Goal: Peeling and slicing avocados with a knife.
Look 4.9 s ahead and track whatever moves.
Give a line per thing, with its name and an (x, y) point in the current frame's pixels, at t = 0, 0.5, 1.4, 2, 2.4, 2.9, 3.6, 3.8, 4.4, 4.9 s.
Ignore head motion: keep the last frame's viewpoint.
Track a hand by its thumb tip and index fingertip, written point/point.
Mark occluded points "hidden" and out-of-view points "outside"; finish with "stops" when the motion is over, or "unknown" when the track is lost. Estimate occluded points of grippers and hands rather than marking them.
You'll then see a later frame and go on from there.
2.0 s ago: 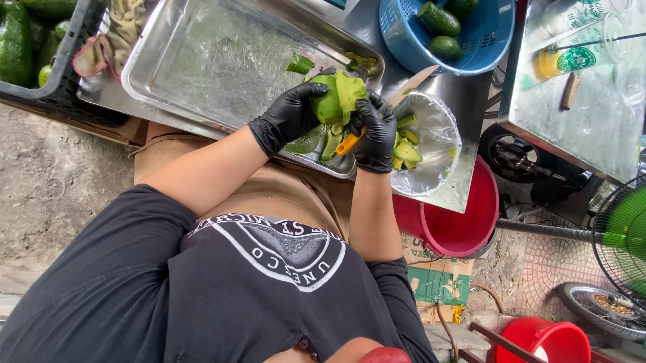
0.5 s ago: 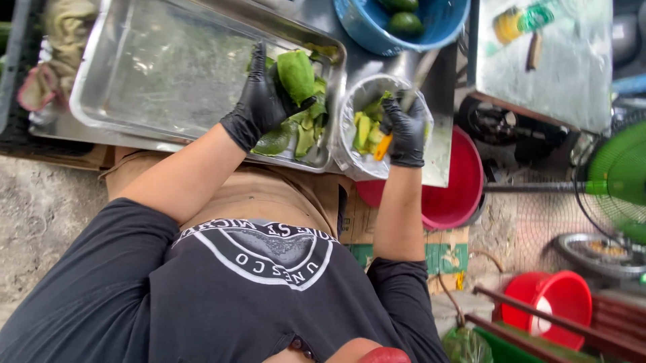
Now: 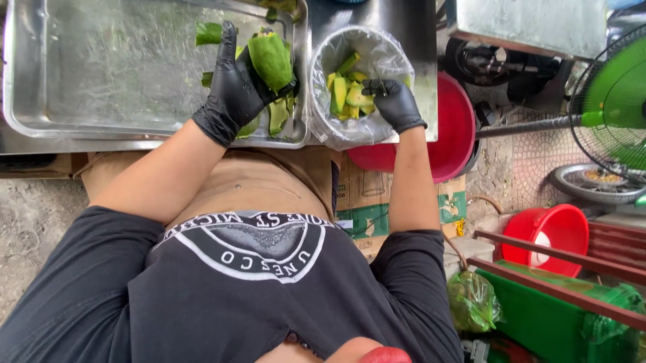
yellow-handled knife: (382, 89) (384, 81) (382, 79) (373, 66) (385, 68) (362, 82) (355, 85) (363, 85) (380, 97) (364, 96)
peeled avocado: (271, 61) (275, 68) (275, 75) (277, 74) (279, 68) (336, 46) (339, 61) (350, 51) (356, 66) (348, 66)
left hand: (223, 28)/(272, 32) (231, 34)/(277, 40) (232, 40)/(278, 45) (236, 39)/(280, 45) (276, 72)/(276, 35) (345, 69)/(341, 12) (328, 35)/(345, 34) (332, 32)/(351, 26) (353, 68)/(352, 41) (342, 68)/(348, 38)
right hand: (375, 95)/(364, 83) (366, 93)/(372, 88) (364, 88)/(372, 83) (358, 80)/(371, 76) (377, 63)/(385, 55) (367, 109)/(367, 76) (352, 103)/(357, 79) (358, 97)/(362, 78) (373, 106)/(377, 89) (364, 111)/(365, 92)

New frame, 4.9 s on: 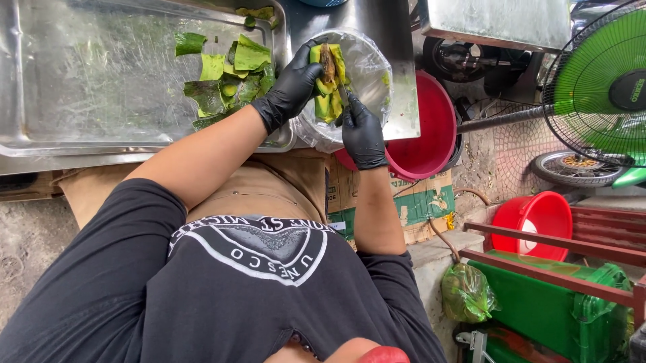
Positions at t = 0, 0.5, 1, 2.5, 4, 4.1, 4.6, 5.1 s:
yellow-handled knife: (345, 98) (298, 91) (300, 89) (366, 91) (345, 90) (342, 95) (345, 95) (348, 98)
peeled avocado: (327, 69) (267, 70) (275, 73) (322, 104) stops
brown avocado pit: (327, 65) (228, 59) (140, 33) stops
left hand: (321, 71)/(325, 41) (271, 75)/(268, 43) (246, 45)/(279, 49) (284, 26)/(328, 27) (296, 50)/(313, 19) (295, 52)/(314, 27) (267, 49)/(294, 14) (247, 45)/(282, 12)
right hand: (346, 113)/(346, 93) (300, 104)/(292, 85) (307, 104)/(301, 88) (363, 109)/(363, 92) (348, 98)/(343, 80) (345, 101)/(338, 86) (354, 105)/(351, 89) (355, 97)/(359, 98)

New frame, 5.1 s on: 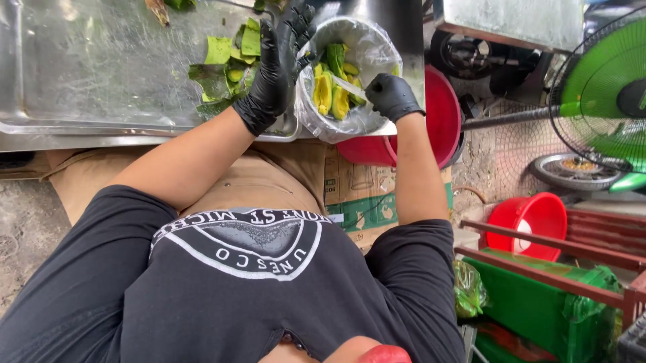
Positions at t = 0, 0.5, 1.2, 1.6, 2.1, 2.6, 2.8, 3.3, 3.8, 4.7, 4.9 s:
yellow-handled knife: (358, 93) (394, 143) (344, 109) (324, 81) (307, 89) (284, 94) (279, 85) (281, 47) (274, 34) (278, 36) (280, 34)
long green avocado: hidden hidden hidden hidden hidden hidden outside (238, 64) (230, 61) (236, 62) (236, 63)
left hand: (264, 31)/outside (275, 26)/(328, 6) outside outside unknown
right hand: (366, 92)/(369, 93) (400, 146)/(406, 148) (327, 125)/(333, 97) (307, 80)/(311, 57) (293, 94)/(292, 69) (269, 95)/(267, 68) (266, 89)/(261, 68) (252, 61)/(242, 23) (247, 59)/(245, 30) (262, 42)/(249, 32) (267, 39)/(256, 24)

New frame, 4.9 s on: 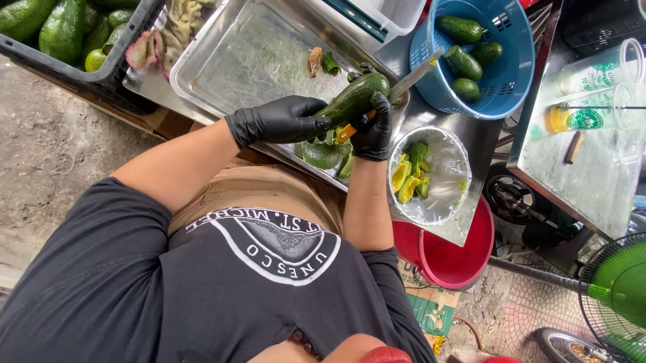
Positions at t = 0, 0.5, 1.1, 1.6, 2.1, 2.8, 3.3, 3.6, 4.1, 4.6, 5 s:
yellow-handled knife: (391, 96) (381, 111) (368, 124) (340, 128) (324, 120) (320, 116) (348, 110) (350, 113) (448, 96) (403, 150) (393, 170)
long green avocado: (352, 101) (323, 62) (308, 81) (312, 104) (311, 109) (268, 113) (304, 60) (310, 58) (470, 52) (361, 65) (374, 63)
left hand: (327, 124)/(332, 120) (320, 86)/(323, 70) (321, 70)/(328, 81) (316, 125)/(313, 115) (313, 132)/(301, 122) (286, 120)/(292, 119) (299, 54)/(313, 38) (328, 87)/(328, 74) (376, 64)/(378, 41) (362, 58)/(359, 40) (375, 70)/(377, 47)
right hand: (380, 95)/(376, 82) (376, 108)/(370, 95) (373, 125)/(368, 105) (347, 127)/(334, 116) (329, 118)/(323, 118) (318, 107)/(310, 107) (333, 111)/(323, 109) (340, 110)/(330, 106) (478, 88)/(471, 75) (419, 143)/(410, 122) (401, 165)/(388, 147)

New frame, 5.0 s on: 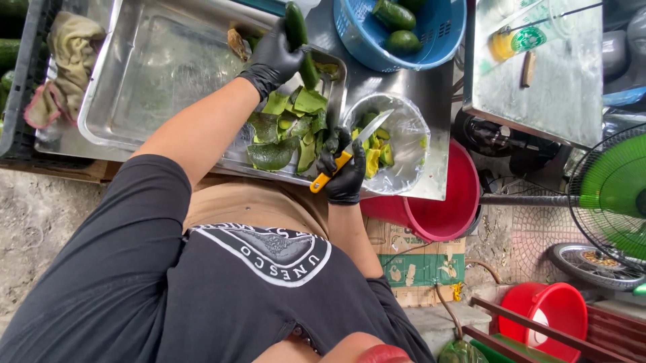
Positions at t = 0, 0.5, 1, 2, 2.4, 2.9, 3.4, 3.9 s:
yellow-handled knife: (351, 150) (353, 157) (322, 149) (292, 105) (294, 102) (315, 100) (380, 123) (317, 134)
long green avocado: (300, 43) (394, 40) hidden hidden hidden hidden hidden hidden
cut avocado end piece: hidden hidden (247, 57) (219, 120) (228, 108) (267, 141) (278, 128) (233, 136)
left hand: (309, 48)/(302, 23) (288, 41)/(279, 38) (265, 48)/(261, 36) (259, 72)/(276, 71) (252, 73)/(272, 69) (292, 123)/(295, 98) (282, 115)/(280, 104) (290, 128)/(295, 89)
right hand: (358, 143)/(340, 129) (363, 153)/(344, 128) (332, 143)/(310, 130) (282, 108)/(300, 75) (291, 108)/(304, 75) (301, 112)/(318, 85) (375, 136)/(382, 126) (330, 156)/(320, 124)

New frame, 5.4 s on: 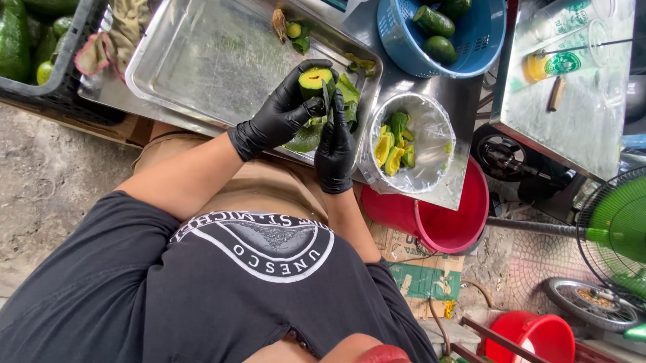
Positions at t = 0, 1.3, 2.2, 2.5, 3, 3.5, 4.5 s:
cut avocado end piece: (316, 88) (314, 90) (305, 72) (307, 81) (306, 84) (314, 84) (300, 96)
left hand: (321, 104)/(327, 64) (316, 97)/(325, 66) (295, 72)/(304, 51) (306, 89)/(305, 52) (311, 102)/(305, 59) (315, 99)/(310, 53) (295, 114)/(308, 73)
right hand: (328, 124)/(337, 98) (328, 119)/(337, 92) (334, 121)/(341, 96) (323, 129)/(336, 101) (323, 126)/(332, 100) (328, 123)/(341, 97) (336, 104)/(334, 84)

